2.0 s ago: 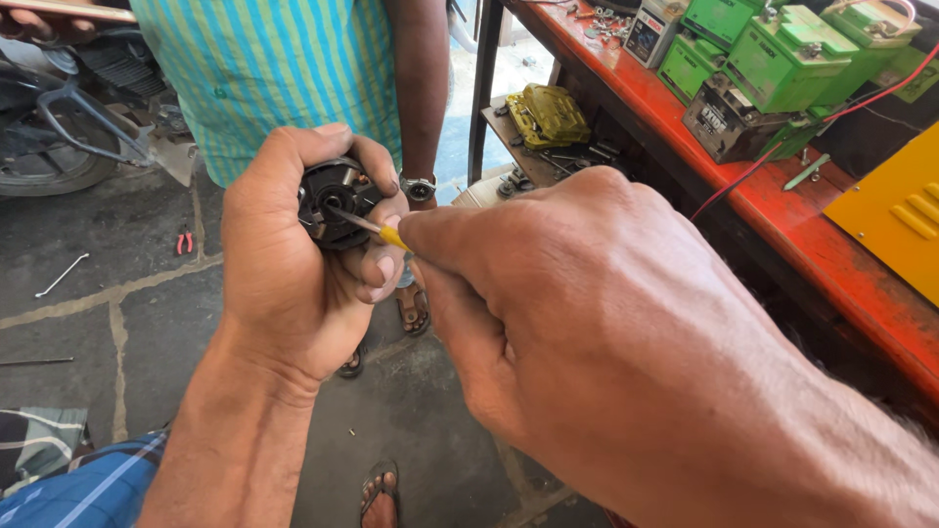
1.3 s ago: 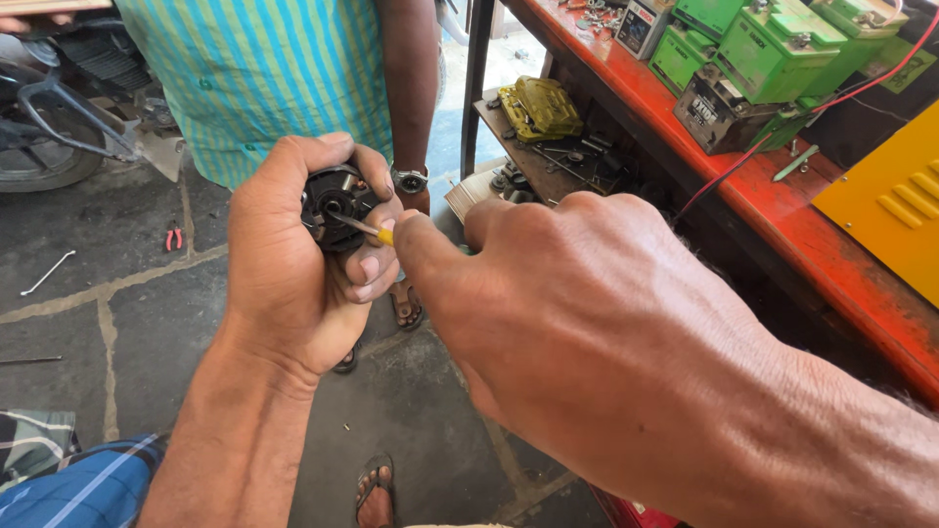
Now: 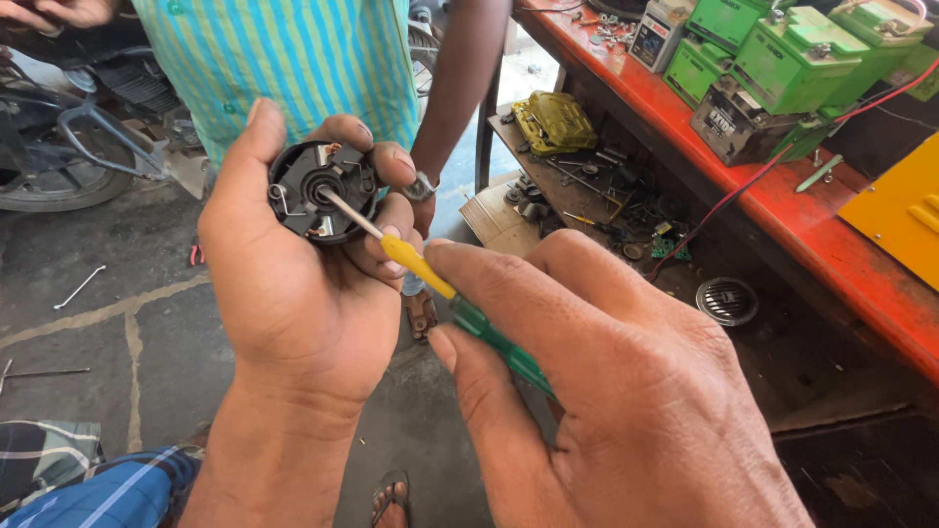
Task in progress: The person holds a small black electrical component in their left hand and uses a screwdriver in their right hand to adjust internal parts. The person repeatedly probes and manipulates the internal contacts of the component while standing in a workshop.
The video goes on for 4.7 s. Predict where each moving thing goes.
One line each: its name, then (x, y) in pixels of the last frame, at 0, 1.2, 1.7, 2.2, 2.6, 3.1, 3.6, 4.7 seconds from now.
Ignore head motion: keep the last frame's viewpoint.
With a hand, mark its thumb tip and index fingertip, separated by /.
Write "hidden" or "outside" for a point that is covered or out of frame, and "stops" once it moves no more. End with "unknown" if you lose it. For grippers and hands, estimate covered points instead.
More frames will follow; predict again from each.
round black electrical component: (323, 192) (337, 198) (365, 200) (378, 202) (375, 204) (373, 211) (412, 226) (533, 199)
green and yellow screwdriver: (425, 273) (397, 253) (420, 248) (469, 252) (473, 248) (448, 270) (460, 267) (610, 261)
left hand: (248, 111)/(349, 140) (274, 110)/(359, 147) (320, 120)/(395, 152) (321, 107)/(401, 160) (325, 141)/(403, 129) (300, 95)/(393, 156) (403, 139)/(438, 190) (542, 105)/(559, 164)
right hand: (460, 356)/(435, 255) (475, 359)/(436, 254) (489, 352)/(456, 251) (504, 346)/(497, 253) (509, 337)/(503, 249) (500, 358)/(482, 271) (506, 346)/(489, 275) (633, 354)/(630, 261)

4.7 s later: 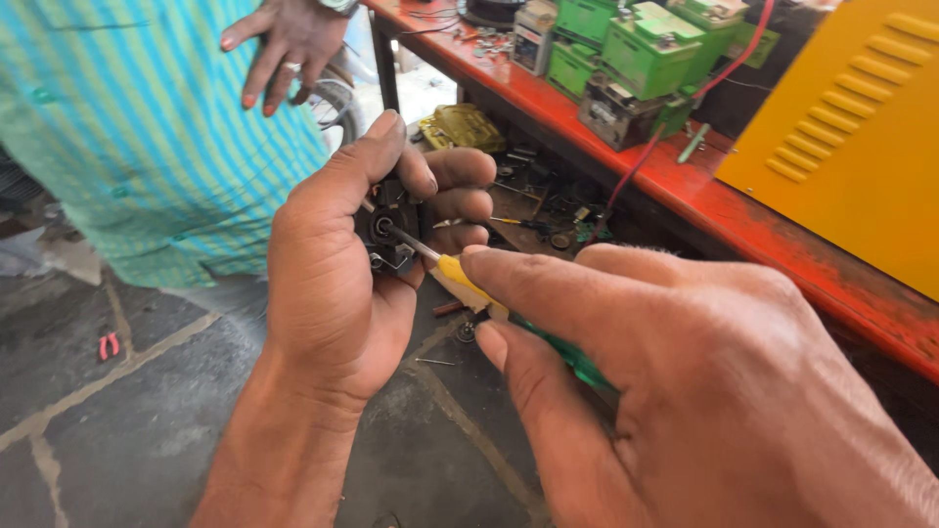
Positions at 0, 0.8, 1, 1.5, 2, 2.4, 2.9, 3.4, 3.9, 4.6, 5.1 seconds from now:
round black electrical component: (387, 229) (532, 220) (544, 214) (509, 207) (463, 195) (454, 190) (468, 133) (441, 167) (436, 159) (375, 237) (409, 340)
green and yellow screwdriver: (464, 274) (636, 264) (626, 261) (597, 261) (508, 231) (504, 239) (550, 195) (560, 238) (563, 208) (472, 275) (475, 365)
left hand: (368, 138)/(400, 190) (522, 163)/(588, 146) (514, 116)/(595, 173) (504, 137)/(553, 147) (447, 97)/(454, 145) (432, 93)/(442, 135) (412, 71)/(511, 83) (431, 57)/(484, 110) (427, 53)/(474, 94) (371, 169)/(423, 166) (417, 275)/(435, 306)
right hand: (504, 357)/(484, 268) (658, 320)/(678, 231) (646, 325)/(673, 244) (624, 317)/(634, 240) (563, 374)/(538, 221) (545, 369)/(530, 237) (616, 313)/(592, 213) (591, 306)/(575, 217) (613, 272)/(564, 185) (511, 329)/(499, 271) (502, 405)/(496, 346)

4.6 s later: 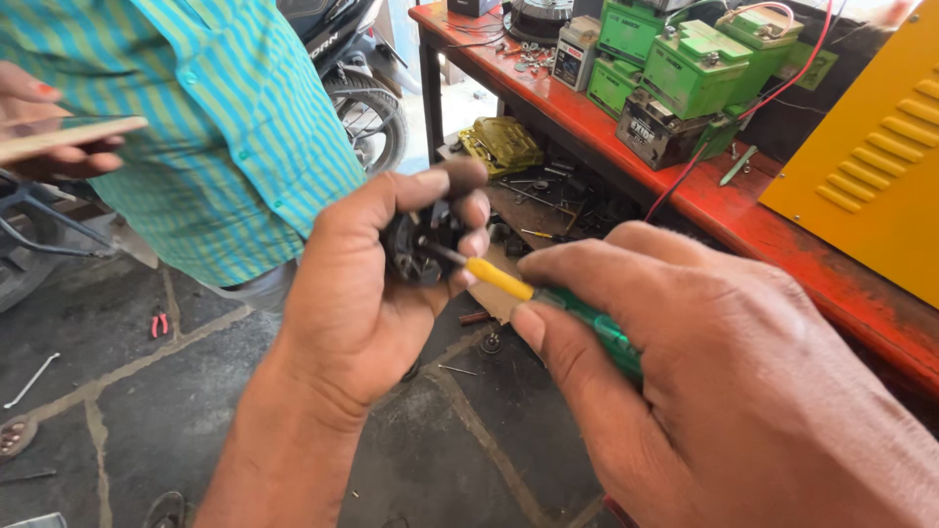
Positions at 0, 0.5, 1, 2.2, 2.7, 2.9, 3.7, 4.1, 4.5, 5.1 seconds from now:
round black electrical component: (423, 242) (445, 343) (410, 368) (452, 293) (445, 293) (437, 292) (421, 303) (430, 305) (447, 288) (442, 238)
green and yellow screwdriver: (511, 285) (506, 373) (473, 406) (491, 358) (473, 365) (466, 369) (494, 366) (484, 372) (481, 364) (502, 320)
left hand: (425, 180)/(473, 180) (457, 281)/(472, 313) (415, 305)/(437, 335) (443, 242)/(472, 272) (423, 247)/(453, 274) (413, 246)/(447, 271) (428, 248)/(454, 272) (455, 223)/(445, 287) (418, 210)/(446, 261) (421, 188)/(480, 199)
right hand: (545, 340)/(537, 284) (530, 415)/(528, 357) (492, 451)/(492, 394) (520, 386)/(474, 371) (488, 399)/(468, 343) (478, 408)/(463, 348) (509, 393)/(489, 338) (490, 410)/(477, 335) (479, 398)/(471, 331) (496, 361)/(484, 270)

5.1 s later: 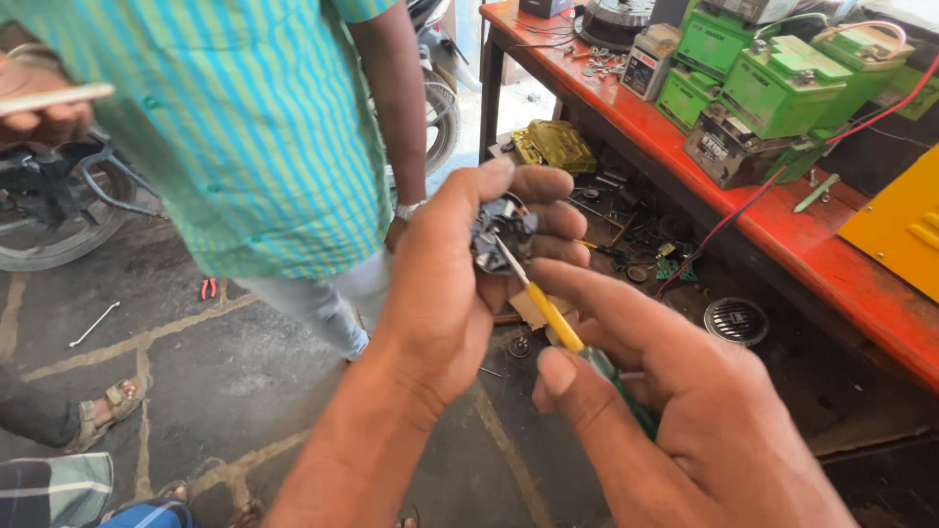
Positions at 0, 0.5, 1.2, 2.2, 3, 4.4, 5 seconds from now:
round black electrical component: (502, 235) (464, 181) (514, 221) (540, 206) (599, 269) (588, 234) (616, 213)
green and yellow screwdriver: (559, 324) (562, 276) (560, 268) (651, 328) (673, 348) (644, 283) (748, 271)
left hand: (486, 182)/(544, 198) (457, 91)/(510, 110) (519, 133)/(526, 171) (525, 125)/(570, 159) (596, 210)/(655, 233) (603, 173)/(618, 190) (602, 133)/(653, 151)
right hand: (551, 365)/(544, 270) (556, 335)/(539, 228) (597, 358)/(575, 284) (639, 375)/(647, 279) (671, 393)/(663, 317) (668, 364)/(651, 301) (762, 323)/(762, 251)

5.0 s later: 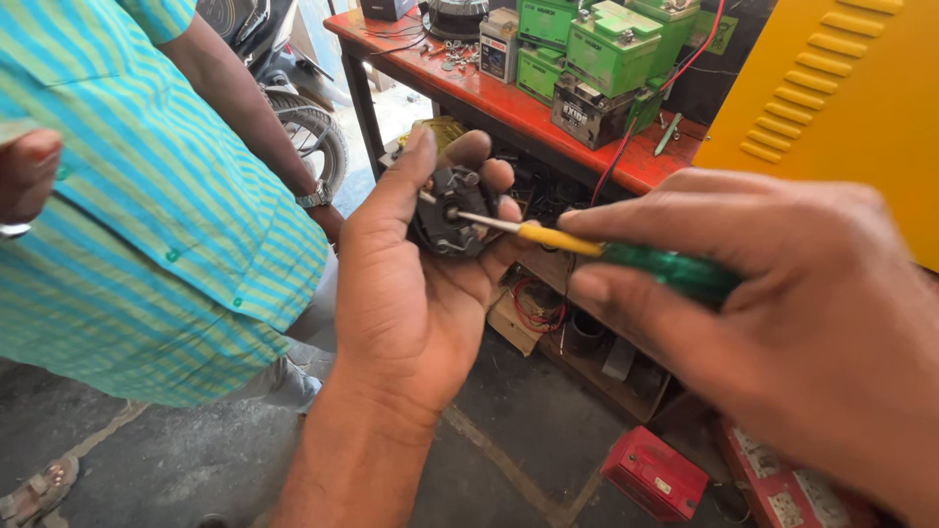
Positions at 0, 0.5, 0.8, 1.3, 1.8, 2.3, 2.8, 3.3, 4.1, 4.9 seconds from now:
round black electrical component: (452, 213) (463, 209) (462, 216) (434, 238) (423, 219) (429, 215) (429, 226) (411, 230) (425, 244) (473, 233)
green and yellow screwdriver: (569, 242) (601, 230) (697, 151) (551, 267) (491, 291) (495, 274) (467, 273) (445, 292) (465, 301) (520, 299)
left hand: (411, 140)/(469, 145) (413, 136)/(470, 153) (383, 141)/(464, 170) (396, 192)/(446, 173) (351, 154)/(414, 173) (352, 138)/(424, 169) (372, 157)/(421, 184) (349, 167)/(399, 186) (355, 185)/(421, 194) (422, 183)/(492, 167)
right hand: (591, 287)/(577, 220) (627, 270)/(617, 211) (687, 190)/(689, 129) (584, 335)/(583, 237) (543, 369)/(530, 294) (561, 369)/(533, 283) (526, 387)/(496, 283) (507, 365)/(523, 316) (516, 401)/(493, 313) (557, 389)/(563, 301)

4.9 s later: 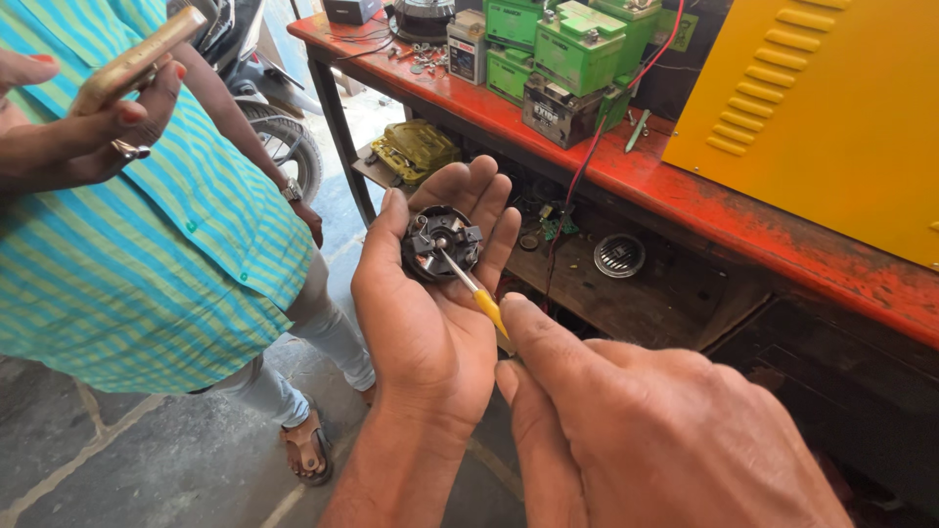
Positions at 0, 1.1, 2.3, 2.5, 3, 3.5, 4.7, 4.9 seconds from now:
round black electrical component: (440, 245) (429, 229) (403, 229) (404, 231) (415, 245) (423, 245) (424, 255) (406, 246)
green and yellow screwdriver: (490, 308) (514, 306) (491, 297) (485, 291) (491, 289) (494, 294) (469, 283) (458, 283)
left hand: (386, 197)/(455, 178) (365, 186)/(424, 153) (343, 167)/(405, 174) (344, 162)/(408, 172) (371, 174)/(430, 194) (377, 173)/(437, 194) (401, 189)/(439, 214) (376, 173)/(421, 197)
right hand: (530, 396)/(533, 307) (543, 364)/(534, 286) (543, 378)/(520, 282) (537, 369)/(515, 274) (559, 367)/(520, 282) (555, 371)/(517, 287) (587, 363)/(527, 271) (580, 369)/(501, 257)

